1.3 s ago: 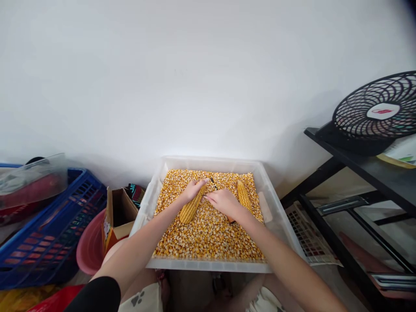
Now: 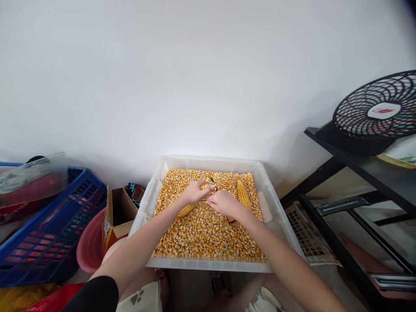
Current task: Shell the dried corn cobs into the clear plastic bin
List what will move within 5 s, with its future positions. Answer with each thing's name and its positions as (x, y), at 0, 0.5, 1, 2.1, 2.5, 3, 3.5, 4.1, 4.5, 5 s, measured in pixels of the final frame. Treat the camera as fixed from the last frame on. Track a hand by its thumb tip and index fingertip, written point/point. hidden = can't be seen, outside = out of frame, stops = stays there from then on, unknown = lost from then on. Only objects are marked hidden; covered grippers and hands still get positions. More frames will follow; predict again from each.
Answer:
left hand: (212, 187)/(208, 193) (207, 179)/(204, 187) (209, 182)/(206, 190) (213, 189)/(208, 196) (207, 183)/(203, 191) (206, 181)/(201, 190) (207, 182)/(202, 190) (204, 179)/(202, 188) (205, 180)/(201, 189) (210, 183)/(207, 188)

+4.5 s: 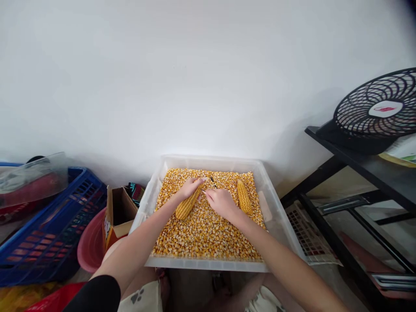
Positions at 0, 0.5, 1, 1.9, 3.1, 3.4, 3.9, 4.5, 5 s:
left hand: (204, 179)/(201, 188) (209, 182)/(207, 188) (207, 181)/(205, 190) (211, 185)/(207, 193) (212, 188)/(209, 196) (211, 186)/(208, 194) (212, 189)/(206, 198) (202, 174)/(204, 185) (204, 177)/(202, 189)
right hand: (207, 193)/(207, 197) (211, 198)/(210, 200) (209, 196)/(209, 200) (207, 198)/(212, 201) (208, 199)/(211, 203) (208, 198)/(211, 204) (206, 205)/(210, 210) (210, 191)/(210, 196) (210, 192)/(212, 201)

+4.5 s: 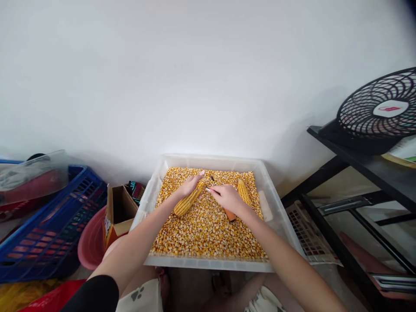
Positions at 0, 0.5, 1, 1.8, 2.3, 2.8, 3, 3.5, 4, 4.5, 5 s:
left hand: (202, 173)/(205, 184) (205, 177)/(202, 188) (205, 177)/(204, 189) (207, 178)/(200, 190) (209, 183)/(200, 192) (207, 179)/(199, 190) (207, 179)/(199, 190) (211, 185)/(201, 194) (215, 192)/(208, 202) (213, 188)/(206, 199) (210, 183)/(202, 194)
right hand: (211, 190)/(210, 195) (210, 191)/(212, 200) (211, 192)/(213, 198) (211, 194)/(211, 198) (213, 195)/(217, 202) (209, 193)/(209, 201) (209, 193)/(210, 201) (211, 196)/(220, 204) (213, 202)/(223, 207) (213, 199)/(219, 205) (212, 195)/(218, 203)

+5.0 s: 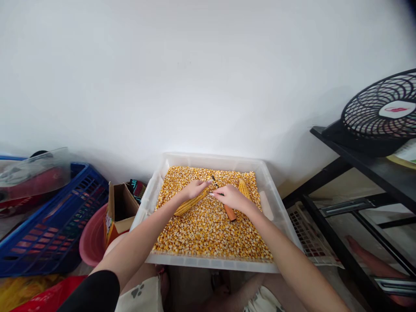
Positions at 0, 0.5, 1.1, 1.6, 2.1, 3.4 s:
left hand: (211, 182)/(203, 193) (209, 179)/(201, 189) (208, 178)/(201, 189) (213, 183)/(204, 195) (210, 186)/(205, 185) (206, 180)/(205, 177)
right hand: (213, 194)/(219, 203) (211, 193)/(212, 200) (209, 193)/(209, 197) (209, 198)/(214, 204) (214, 191)/(214, 196) (215, 183)/(217, 191)

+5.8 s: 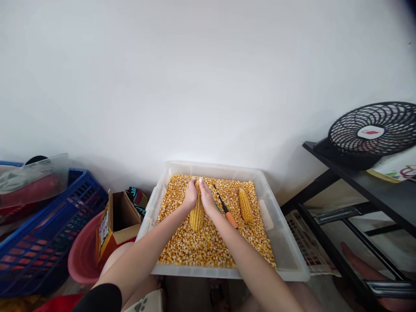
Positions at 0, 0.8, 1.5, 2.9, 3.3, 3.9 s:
right hand: (200, 181)/(196, 179) (202, 181)/(197, 179) (205, 180)/(200, 180) (212, 178)/(205, 181) (206, 182)/(206, 175) (209, 180)/(206, 174)

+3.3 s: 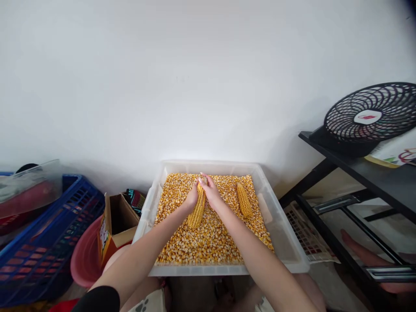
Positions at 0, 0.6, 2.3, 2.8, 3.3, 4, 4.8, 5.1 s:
dried yellow corn cob: (197, 206) (199, 203) (197, 205) (198, 204) (199, 202) (205, 202) stops
right hand: (201, 180)/(201, 173) (203, 178)/(201, 171) (205, 176)/(200, 176) (206, 175)/(199, 175) (210, 173)/(205, 177) (213, 171)/(205, 174) (209, 173)/(204, 171) (207, 174)/(204, 172)

